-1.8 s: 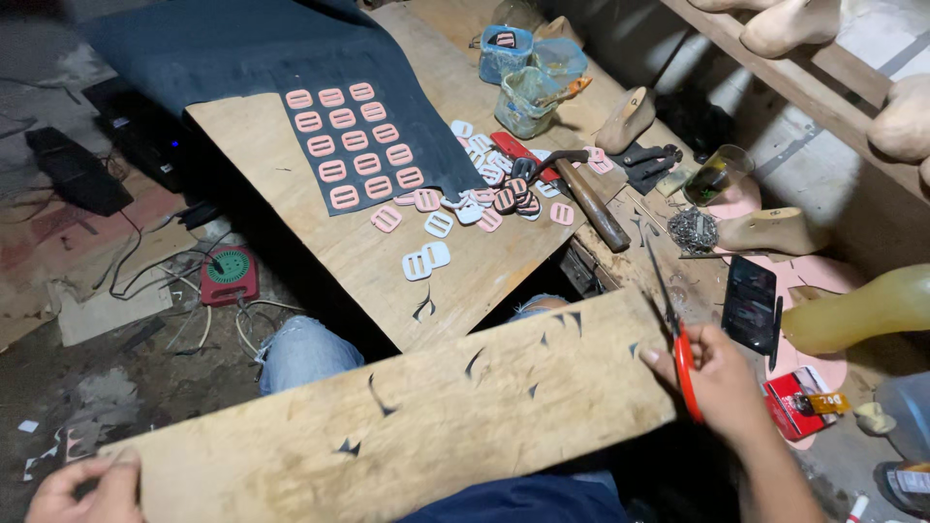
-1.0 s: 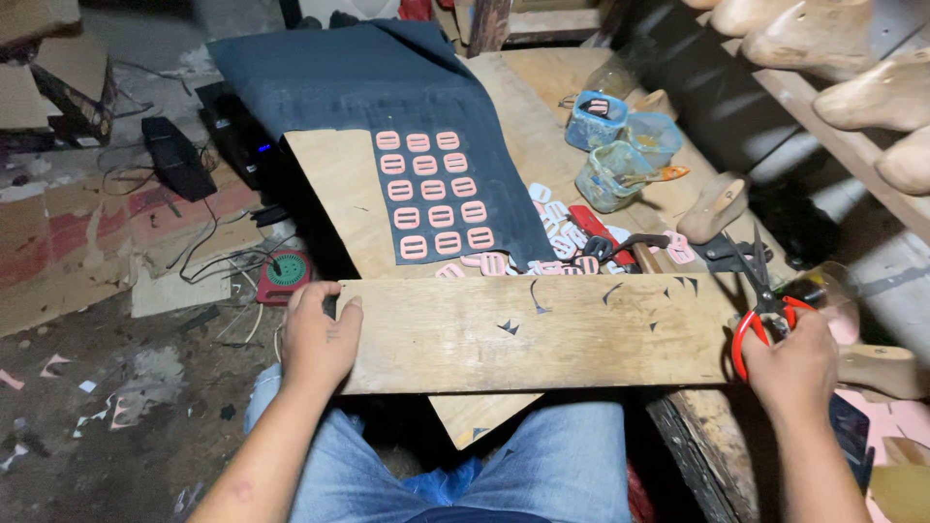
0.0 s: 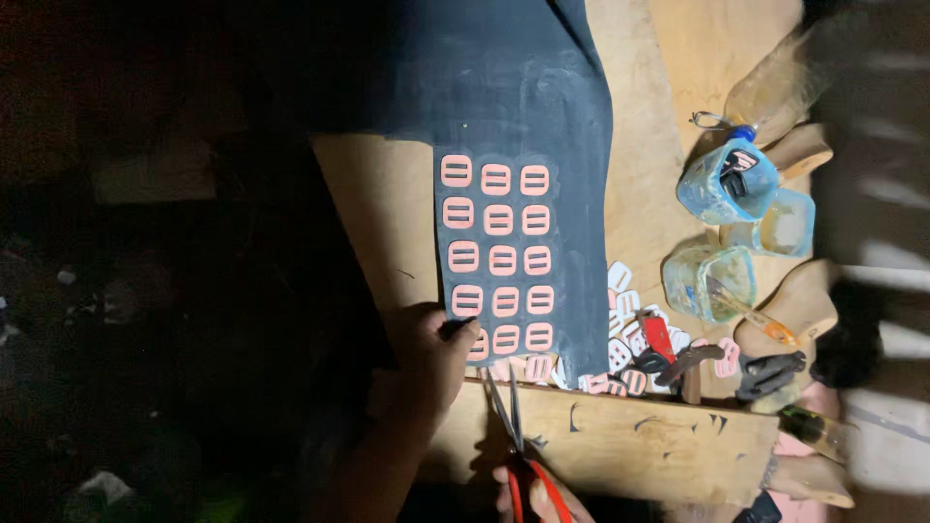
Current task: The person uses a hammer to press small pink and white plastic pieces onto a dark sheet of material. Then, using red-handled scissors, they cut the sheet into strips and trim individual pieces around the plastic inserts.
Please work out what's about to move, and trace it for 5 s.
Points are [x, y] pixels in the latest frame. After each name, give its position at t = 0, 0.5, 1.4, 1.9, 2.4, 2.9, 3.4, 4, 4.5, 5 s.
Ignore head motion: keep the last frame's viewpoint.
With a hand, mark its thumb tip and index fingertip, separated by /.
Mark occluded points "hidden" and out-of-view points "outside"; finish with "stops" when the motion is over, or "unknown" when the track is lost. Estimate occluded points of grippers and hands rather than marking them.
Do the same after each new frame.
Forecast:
red-handled scissors: [520, 453] [520, 370] [519, 353] [518, 330] [517, 294] [516, 270] [523, 258] [542, 205] [566, 185] [561, 203]
large dark sheet: [472, 102] [494, 119] [501, 115] [496, 109] [494, 95] [490, 92] [484, 84] [480, 86] [480, 91] [479, 98]
dark strip with pink buckles: hidden hidden hidden hidden [485, 282] [484, 286] [478, 287] [482, 293] [480, 295] [490, 327]
left hand: [477, 324]/[472, 318] [493, 338]/[494, 328] [495, 343]/[497, 331] [490, 350]/[491, 339] [488, 353]/[496, 336] [482, 360]/[490, 346] [473, 359]/[482, 351] [477, 364]/[483, 357] [476, 362]/[479, 348] [493, 398]/[488, 368]
right hand: [541, 445]/[502, 437] [545, 387]/[503, 396] [523, 370]/[510, 383] [521, 350]/[514, 367] [521, 312]/[512, 334] [522, 287]/[508, 309] [546, 270]/[510, 291] [558, 213]/[540, 238] [574, 199]/[588, 207] [564, 221]/[565, 212]

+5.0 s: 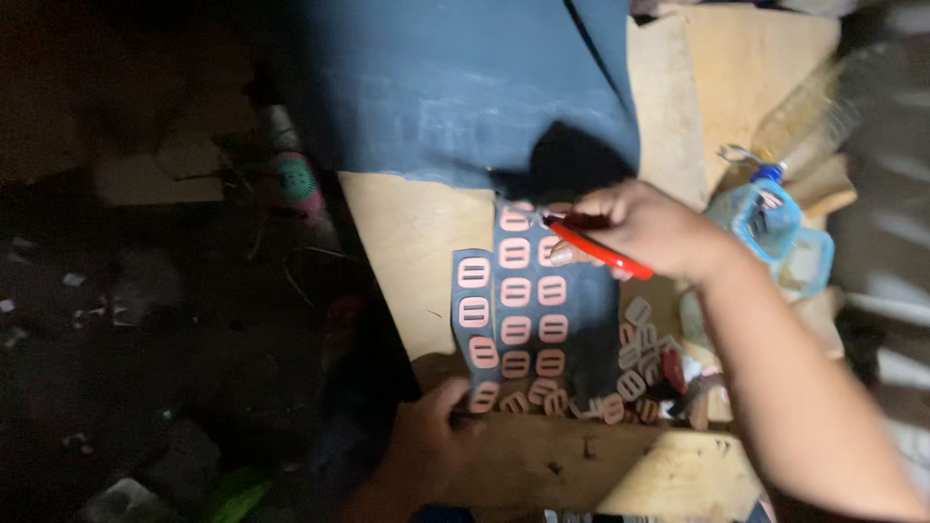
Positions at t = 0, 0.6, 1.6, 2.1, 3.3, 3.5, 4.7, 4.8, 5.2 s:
red-handled scissors: [559, 230] [680, 435] [553, 426] [545, 414] [528, 397] [525, 402] [523, 362] [523, 352] [521, 337]
large dark sheet: [472, 109] [489, 121] [491, 119] [491, 118] [490, 114] [486, 118] stops
dark strip with pink buckles: [480, 346] [608, 399] stops
left hand: [481, 424]/[476, 391] [534, 407]/[525, 364] [534, 351]/[530, 332] [531, 351]/[527, 338] [511, 319]/[515, 314] [509, 323]/[513, 319] [498, 281]/[505, 286] [497, 286]/[507, 290] [496, 290]/[504, 298]
right hand: [562, 252]/[563, 237] [649, 456]/[654, 450] [560, 444]/[534, 435] [542, 427]/[530, 435] [525, 412]/[508, 413] [524, 419]/[504, 416] [525, 378]/[520, 397] [521, 370]/[515, 386] [520, 351]/[509, 368]

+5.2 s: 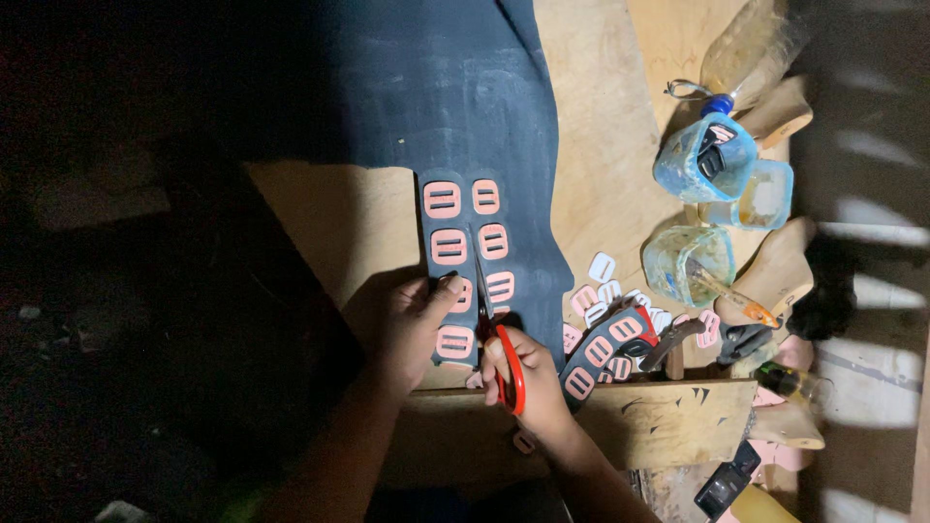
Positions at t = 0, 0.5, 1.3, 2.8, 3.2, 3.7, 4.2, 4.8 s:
red-handled scissors: [493, 324] [491, 283] [523, 253] [670, 273] [566, 421] [563, 309] [627, 333] [542, 445]
large dark sheet: [414, 94] [414, 88] [415, 82] [423, 94] [430, 106] [431, 103] [440, 103] [434, 112]
dark strip with pink buckles: [455, 293] [452, 295] [443, 298] [592, 382] [597, 361] stops
left hand: [457, 280]/[467, 287] [462, 284]/[467, 296] [455, 285]/[470, 281] [579, 363]/[555, 322] [488, 323]/[458, 300] [491, 321]/[476, 301] [510, 331]/[488, 307] [508, 331]/[510, 325]
right hand: [492, 339]/[484, 356] [492, 298]/[482, 320] [552, 247]/[524, 284] [676, 298]/[647, 289] [581, 451]/[549, 435] [559, 346]/[589, 312] [595, 362]/[609, 354] [542, 465]/[523, 461]

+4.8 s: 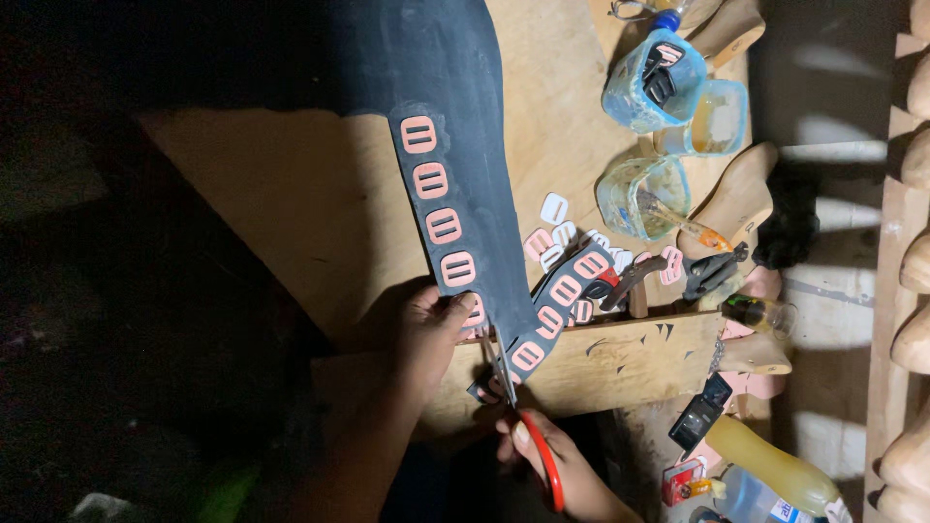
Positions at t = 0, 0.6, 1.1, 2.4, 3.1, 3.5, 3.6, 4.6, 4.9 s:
red-handled scissors: [516, 408] [506, 371] [499, 343] [483, 305] [468, 243] [465, 233] [470, 236] [497, 136] [499, 122]
large dark sheet: [363, 61] [364, 62] [361, 59] [346, 47] [332, 42] [325, 32] [327, 28] [308, 9] [302, 4]
dark strip with pink buckles: hidden hidden hidden [430, 252] [428, 260] [419, 259] [412, 243] [420, 244] [420, 247]
left hand: [471, 296]/[475, 290] [471, 299]/[476, 297] [470, 309]/[475, 303] [449, 293]/[455, 300] [448, 303]/[462, 305] [445, 303]/[443, 270] [427, 259]/[409, 207] [415, 155]/[400, 148] [410, 161]/[402, 151]
right hand: [516, 429]/[498, 426] [509, 386]/[491, 392] [504, 361]/[484, 366] [489, 321]/[478, 338] [470, 259]/[464, 282] [466, 249]/[458, 268] [472, 248]/[457, 265] [511, 155]/[527, 158] [515, 143]/[540, 142]

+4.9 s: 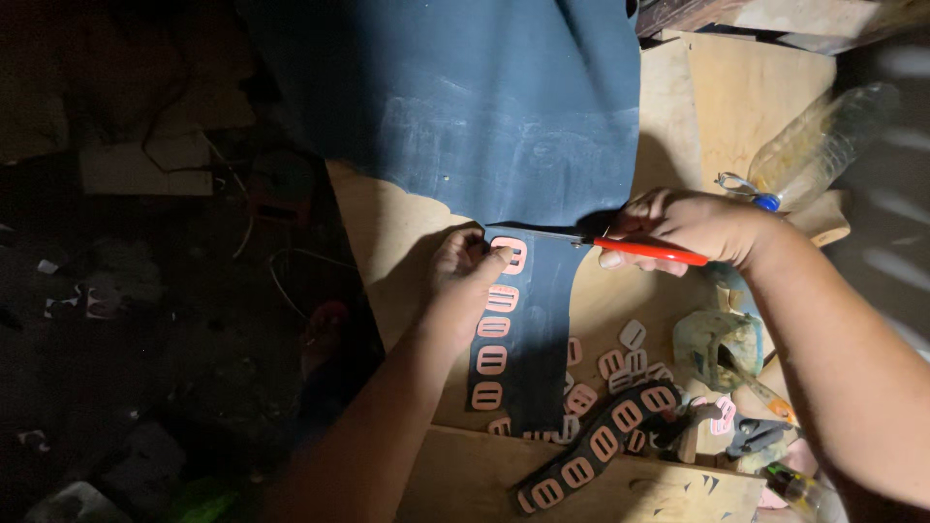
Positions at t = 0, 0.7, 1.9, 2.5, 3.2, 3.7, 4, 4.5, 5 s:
red-handled scissors: [593, 241] [602, 227] outside [518, 497] [506, 484] [505, 488] [511, 500] outside [533, 491]
dark strip with pink buckles: [494, 327] [491, 330] [699, 504] [582, 474] [570, 474] [594, 522] [594, 522] [572, 474] [575, 481]
left hand: [505, 250]/[499, 239] [503, 246]/[513, 228] [629, 473]/[619, 430] [496, 461]/[488, 440] [486, 471]/[483, 453] [488, 470]/[477, 450] [471, 455]/[489, 461] [493, 446]/[495, 431] [506, 464]/[507, 452]
right hand: [605, 264]/[623, 266] [609, 262]/[618, 248] outside outside/[502, 503] [505, 507]/[492, 496] [497, 522]/[497, 503] outside/[514, 518] outside [531, 520]/[520, 502]

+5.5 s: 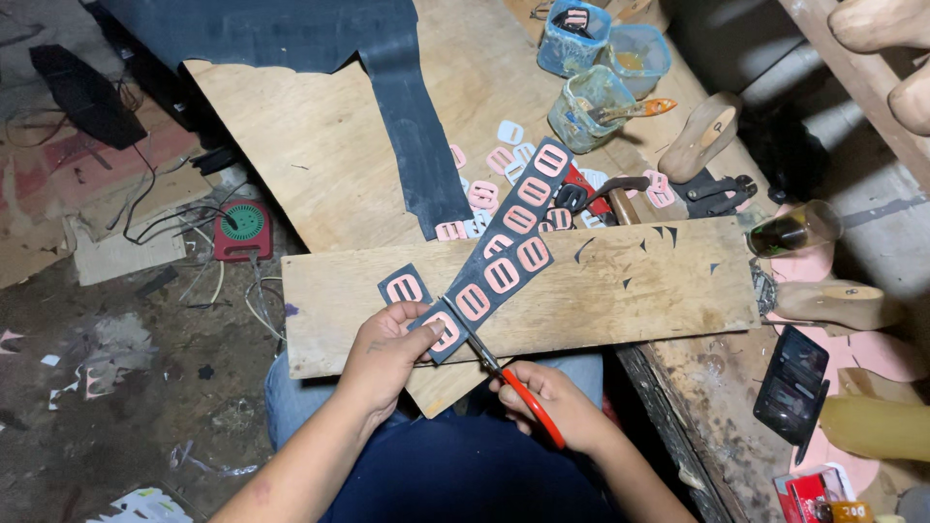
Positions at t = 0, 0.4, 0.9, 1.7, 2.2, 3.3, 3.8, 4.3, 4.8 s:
red-handled scissors: [498, 370] [503, 375] [501, 401] [500, 372] [501, 373] [491, 405] [509, 375] stops
dark strip with pink buckles: [487, 289] [504, 278] [487, 299] [478, 303] [479, 308] [449, 286] [470, 309] [467, 318] [465, 318]
small dark piece with pink buckle: hidden [432, 324] hidden hidden hidden [365, 288] stops
left hand: [442, 326]/[443, 316] [437, 318]/[429, 302] [459, 321]/[452, 303] [443, 328]/[436, 295] [441, 332]/[433, 298] [443, 300]/[442, 285] [454, 314]/[450, 285] [451, 320]/[444, 290] [448, 321]/[436, 292]
right hand: [500, 393]/[495, 394] [507, 396]/[511, 407] [518, 435]/[527, 434] [505, 403]/[495, 394] [509, 402]/[504, 403] [519, 460]/[515, 426] [508, 410]/[501, 394] [507, 411]/[496, 398] [511, 407]/[507, 407]

